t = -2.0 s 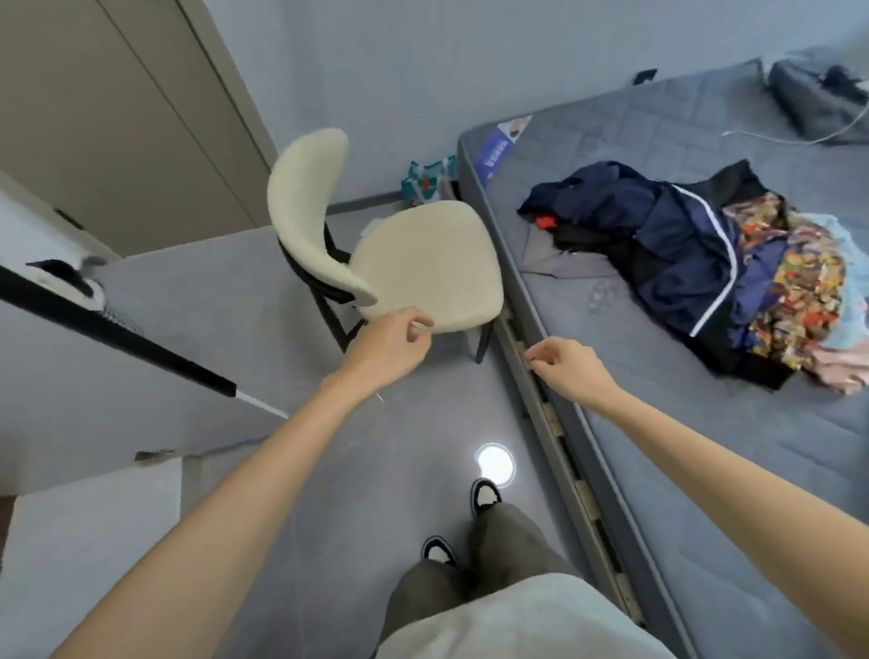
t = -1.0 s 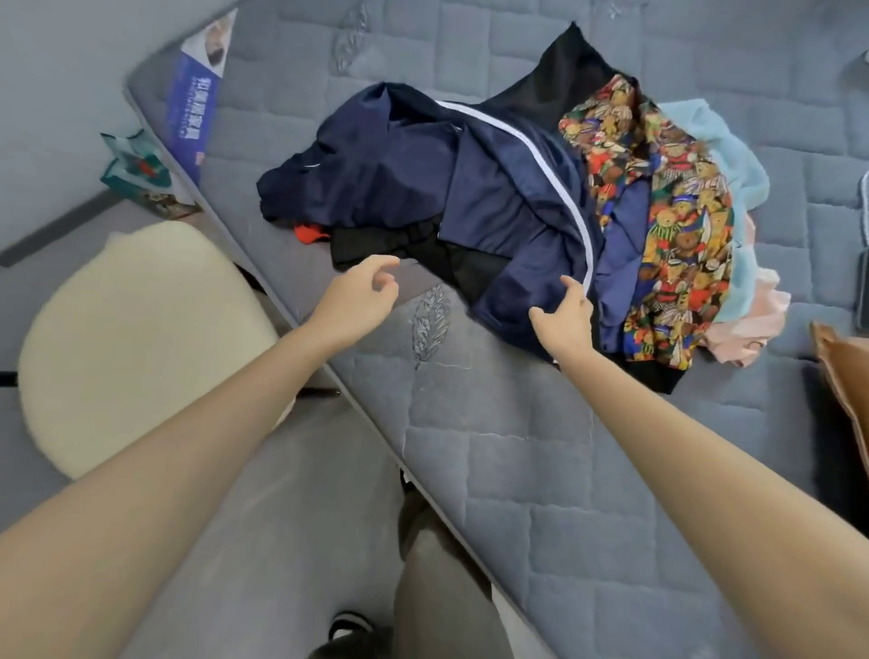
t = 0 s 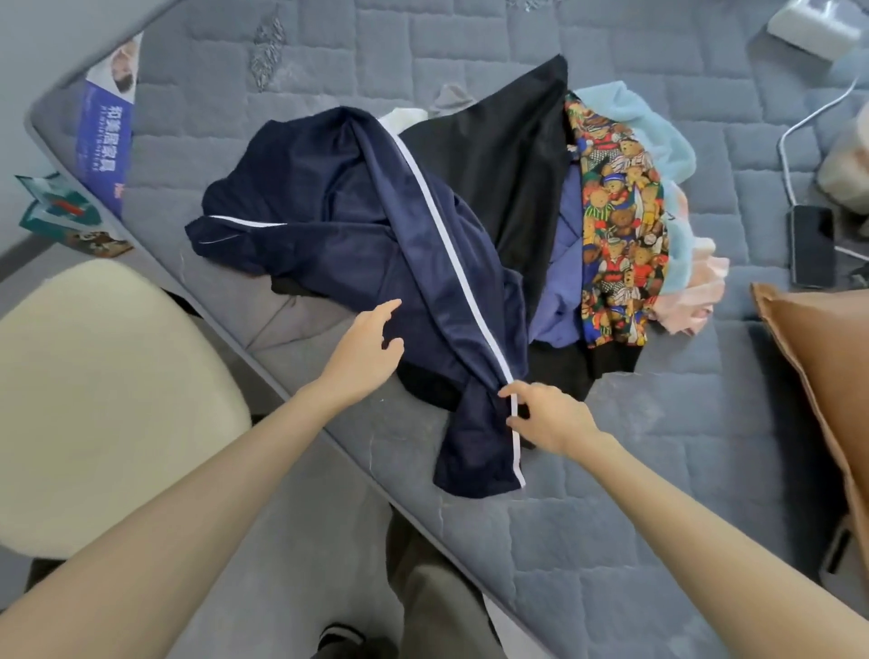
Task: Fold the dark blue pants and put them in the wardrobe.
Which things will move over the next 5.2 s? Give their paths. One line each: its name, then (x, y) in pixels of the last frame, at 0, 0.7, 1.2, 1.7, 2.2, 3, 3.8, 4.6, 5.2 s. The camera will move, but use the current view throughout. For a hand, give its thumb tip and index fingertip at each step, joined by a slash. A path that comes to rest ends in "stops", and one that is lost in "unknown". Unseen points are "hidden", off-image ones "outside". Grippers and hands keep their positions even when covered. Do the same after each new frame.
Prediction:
dark blue pants with white stripes: (394, 258) (345, 272) (362, 325) (353, 340) (270, 489) outside outside outside outside
left hand: (396, 338)/(397, 298) (318, 308)/(309, 270) (276, 337)/(272, 310) (192, 351)/(174, 318) outside unknown
right hand: (508, 417)/(502, 393) (415, 312)/(406, 312) (358, 277)/(384, 239) (234, 251)/(236, 246) outside unknown

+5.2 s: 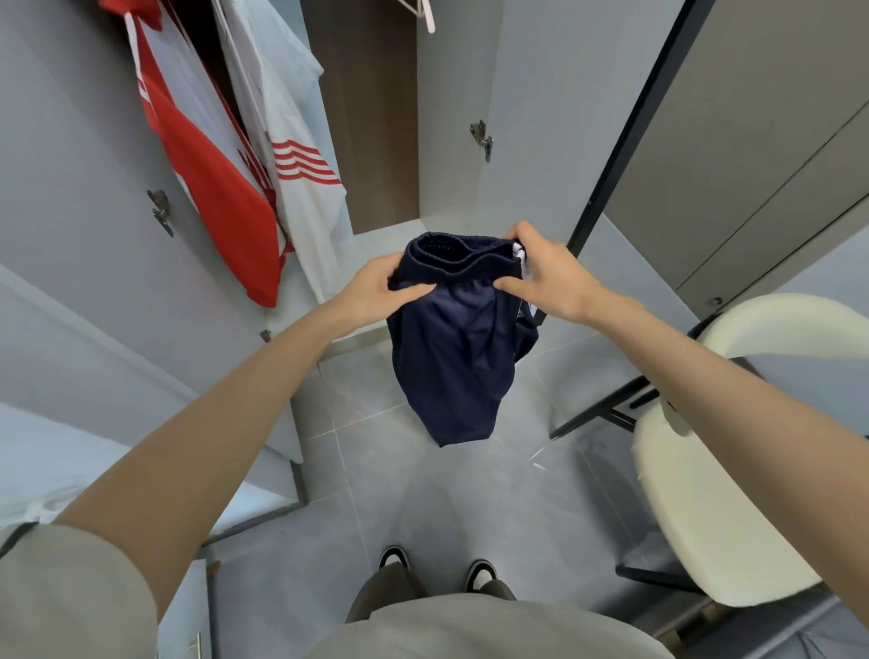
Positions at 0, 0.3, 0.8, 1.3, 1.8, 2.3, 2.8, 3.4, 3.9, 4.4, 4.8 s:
dark blue pants with white stripes: (459, 337) (485, 354) (659, 464) outside outside outside (825, 488) (776, 501) (816, 491) (765, 507) (759, 511)
left hand: (429, 285)/(432, 264) (487, 299)/(485, 293) (746, 403)/(740, 398) outside outside outside (859, 451)/outside (814, 461)/(776, 424) (835, 452)/(836, 434) (743, 452)/(757, 467) (750, 469)/(741, 460)
right hand: (496, 278)/(508, 254) (543, 307)/(568, 275) (797, 447)/(802, 422) outside outside outside outside (855, 493)/outside outside (816, 567)/(813, 540) (819, 549)/(845, 555)

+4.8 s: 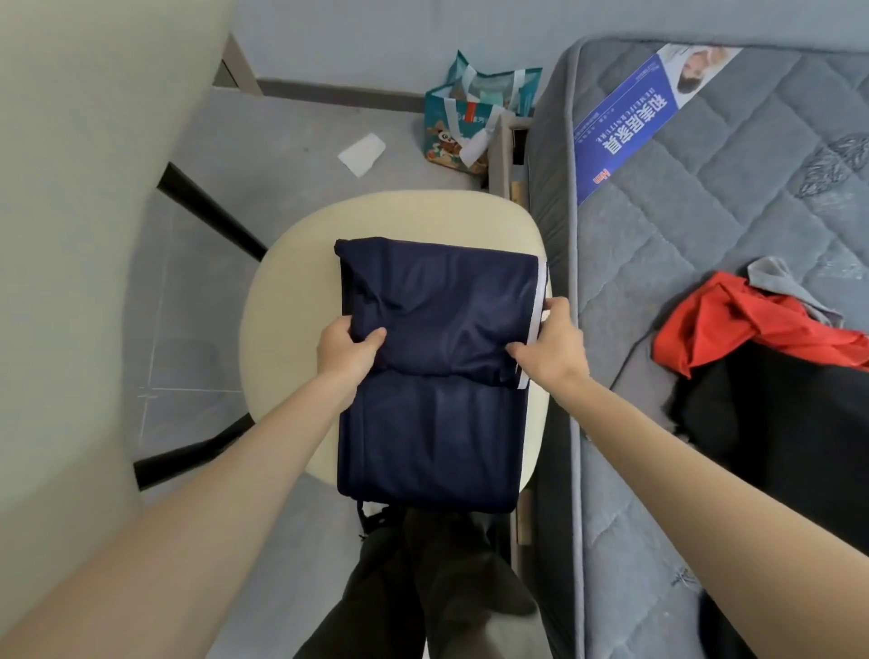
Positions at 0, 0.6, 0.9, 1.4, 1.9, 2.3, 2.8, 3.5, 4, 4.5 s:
dark blue pants with white stripes: (437, 374) (442, 368) (436, 363) (441, 364) (437, 310) (436, 340) (437, 338) (440, 345) (451, 344) (458, 382)
left hand: (382, 330)/(369, 321) (440, 328)/(422, 277) (425, 305)/(410, 244) (396, 270)/(394, 256) (379, 218)/(411, 163) (418, 293)/(415, 262) (428, 284)/(420, 240) (403, 239)/(401, 231) (403, 333)/(402, 300) (421, 370)/(426, 342)
right hand: (514, 344)/(537, 310) (473, 325)/(483, 275) (475, 311)/(479, 248) (486, 287)/(493, 259) (517, 211)/(506, 176) (472, 298)/(480, 295) (467, 281)/(460, 237) (497, 247)/(485, 230) (510, 315)/(496, 279) (504, 367)/(492, 339)

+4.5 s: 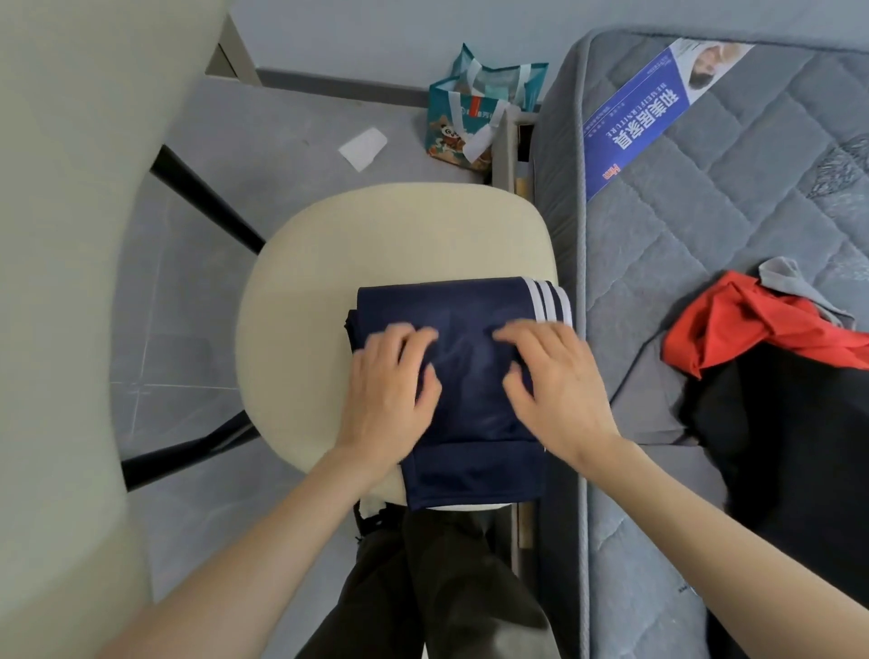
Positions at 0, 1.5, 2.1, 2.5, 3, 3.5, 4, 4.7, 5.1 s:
dark blue pants with white stripes: (464, 380) (452, 378) outside hidden hidden hidden hidden hidden hidden
left hand: (426, 367)/(431, 339) (421, 366)/(320, 312) (412, 629)/(232, 522) unknown
right hand: (512, 365)/(501, 336) (498, 370)/(595, 306) outside/(805, 472) unknown

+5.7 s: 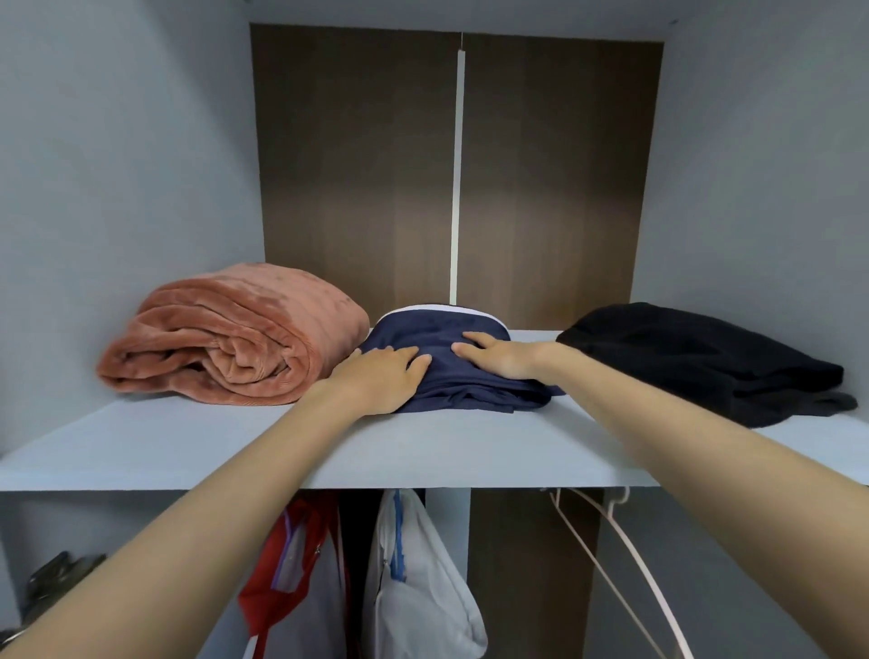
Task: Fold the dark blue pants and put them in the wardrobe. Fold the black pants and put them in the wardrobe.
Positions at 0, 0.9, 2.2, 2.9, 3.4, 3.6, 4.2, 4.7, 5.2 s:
left hand: (422, 354)/(421, 355) (455, 359)/(455, 322) unknown
right hand: (451, 344)/(464, 334) (559, 360)/(541, 353) unknown

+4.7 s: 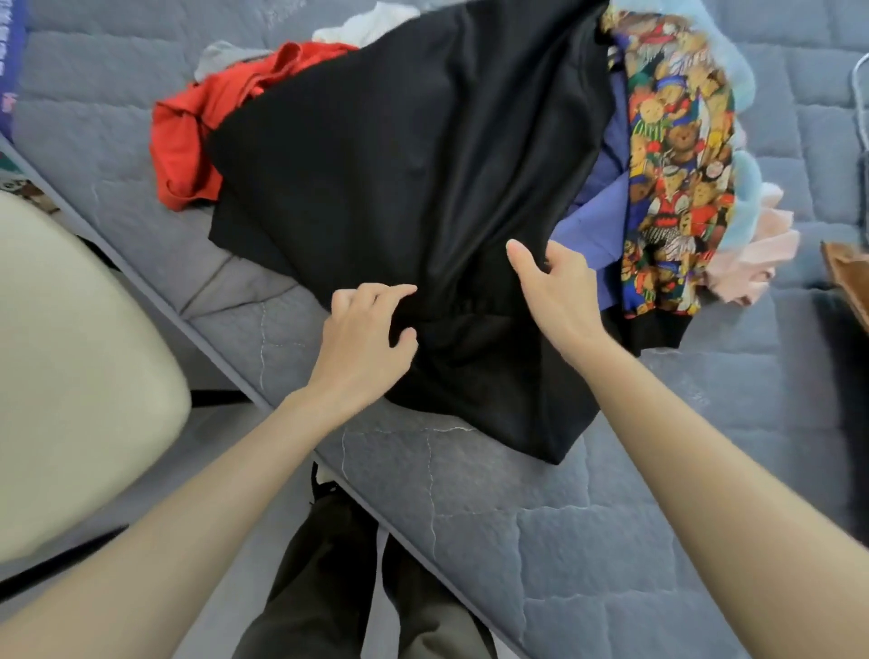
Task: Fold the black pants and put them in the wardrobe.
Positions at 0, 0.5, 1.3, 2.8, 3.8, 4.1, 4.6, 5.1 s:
black sweatshirt with teddy bear print: (455, 217) (449, 132) outside outside outside outside outside (70, 301)
left hand: (412, 323)/(412, 276) (370, 180)/(319, 141) unknown
right hand: (512, 240)/(523, 280) outside/(420, 105) outside outside outside outside (22, 126)/(3, 96) (336, 256)/(358, 249)

